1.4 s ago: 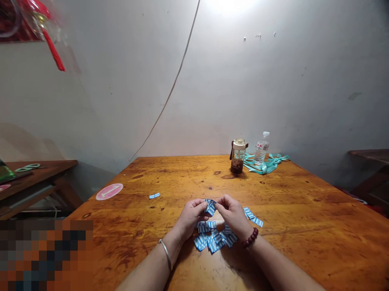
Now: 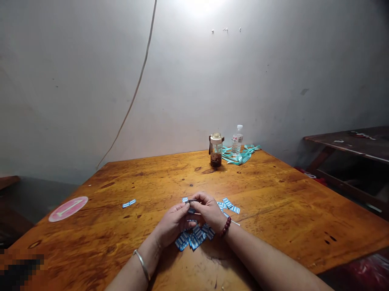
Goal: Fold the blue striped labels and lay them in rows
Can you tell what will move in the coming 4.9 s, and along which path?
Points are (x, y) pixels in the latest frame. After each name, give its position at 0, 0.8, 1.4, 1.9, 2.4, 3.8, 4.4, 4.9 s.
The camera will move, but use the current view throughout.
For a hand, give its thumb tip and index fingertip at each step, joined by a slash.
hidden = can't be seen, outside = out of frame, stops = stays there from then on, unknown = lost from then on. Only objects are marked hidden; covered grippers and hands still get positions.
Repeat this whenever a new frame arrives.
stack of blue striped labels: (191, 207) (191, 212) (188, 209) (193, 203) (194, 202) (176, 196) (179, 198) (185, 202)
left hand: (191, 205)/(197, 207) (188, 206)/(194, 214) (185, 202)/(193, 211) (190, 205)/(194, 206) (191, 206)/(192, 209) (176, 197)/(177, 196) (178, 198)/(180, 197) (186, 202)/(187, 203)
right hand: (192, 202)/(191, 204) (189, 209)/(183, 206) (191, 206)/(185, 202) (197, 198)/(198, 206) (197, 200)/(197, 207) (224, 196)/(223, 196) (218, 222)/(213, 217) (204, 197)/(202, 190)

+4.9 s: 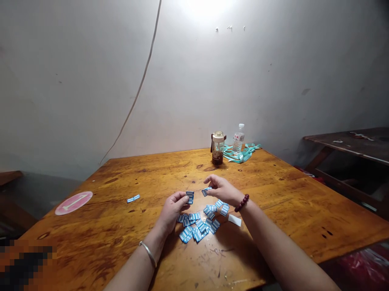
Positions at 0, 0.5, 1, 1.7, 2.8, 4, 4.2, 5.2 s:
stack of blue striped labels: (190, 197) (197, 201) (195, 205) (194, 202) (186, 197) (191, 201) (187, 200) (196, 202)
left hand: (190, 198)/(191, 198) (197, 202)/(198, 205) (196, 202)/(195, 204) (195, 200)/(195, 203) (187, 195)/(188, 196) (193, 199)/(194, 202) (190, 197)/(191, 200) (196, 200)/(200, 202)
right hand: (208, 193)/(206, 186) (198, 199)/(199, 195) (199, 203)/(201, 205) (211, 199)/(210, 198) (199, 202)/(198, 198) (197, 202)/(194, 202) (201, 199)/(201, 201) (197, 197)/(199, 197)

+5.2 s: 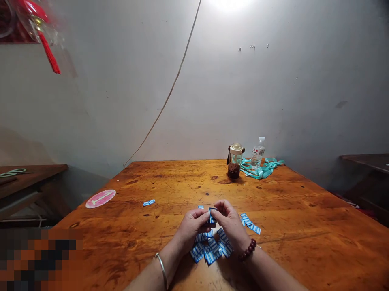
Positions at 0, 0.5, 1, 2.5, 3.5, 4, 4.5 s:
stack of blue striped labels: (212, 216) (209, 216) (211, 217) (217, 209) stops
left hand: (211, 213)/(215, 216) (207, 211)/(214, 214) (210, 213)/(214, 218) (193, 201)/(194, 202) (207, 214)/(210, 216) (203, 216)/(205, 220) (204, 237)/(205, 232)
right hand: (212, 210)/(214, 210) (212, 211)/(212, 213) (211, 212)/(210, 213) (221, 204)/(220, 206) (236, 217)/(232, 215) (232, 229)/(229, 229) (224, 237)/(223, 238)

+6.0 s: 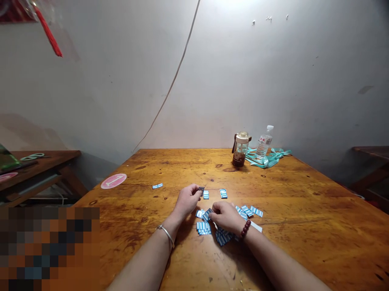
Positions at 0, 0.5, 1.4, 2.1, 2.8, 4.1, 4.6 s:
stack of blue striped labels: (201, 191) (201, 191) (200, 192) (212, 201) (212, 201) (211, 201) (199, 186)
left hand: (202, 192)/(203, 194) (202, 191)/(203, 194) (202, 190)/(203, 191) (212, 195)/(215, 200) (214, 199)/(217, 199) (212, 196)/(218, 201) (201, 185)/(202, 187)
right hand: (213, 213)/(215, 216) (212, 213)/(208, 209) (209, 212)/(210, 213) (215, 198)/(214, 199) (215, 197)/(216, 198) (217, 196)/(216, 198) (218, 194)/(215, 196)

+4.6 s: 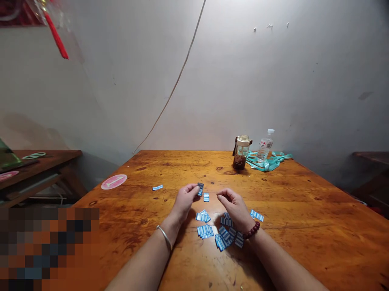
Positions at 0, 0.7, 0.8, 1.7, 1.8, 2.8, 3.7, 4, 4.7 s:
stack of blue striped labels: (200, 189) (195, 188) (196, 188) (197, 189) (197, 189) (213, 200) (211, 198) (209, 198) (213, 199)
left hand: (202, 188)/(203, 190) (196, 186)/(197, 187) (197, 186)/(198, 187) (198, 187)/(199, 188) (198, 187)/(199, 189) (212, 199)/(214, 202) (210, 196)/(212, 197) (209, 195)/(211, 197) (214, 199)/(216, 201)
right hand: (218, 197)/(216, 199) (213, 217)/(211, 218) (212, 216)/(211, 215) (209, 214)/(207, 210) (209, 216)/(207, 213) (217, 202)/(212, 188) (215, 196)/(212, 196) (215, 196)/(214, 198) (216, 193)/(217, 198)

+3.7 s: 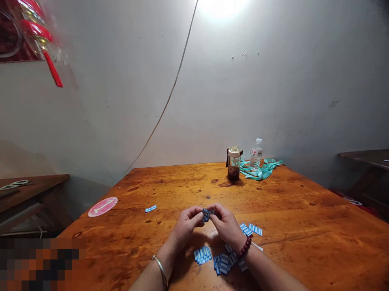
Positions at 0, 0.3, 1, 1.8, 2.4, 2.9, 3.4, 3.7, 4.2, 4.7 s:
right hand: (210, 213)/(207, 213) (210, 213)/(209, 215) (211, 210)/(212, 215) (214, 206)/(214, 210) (209, 212)/(210, 215) (212, 211)/(209, 213) (210, 214)/(212, 219) (210, 214)/(210, 214) stops

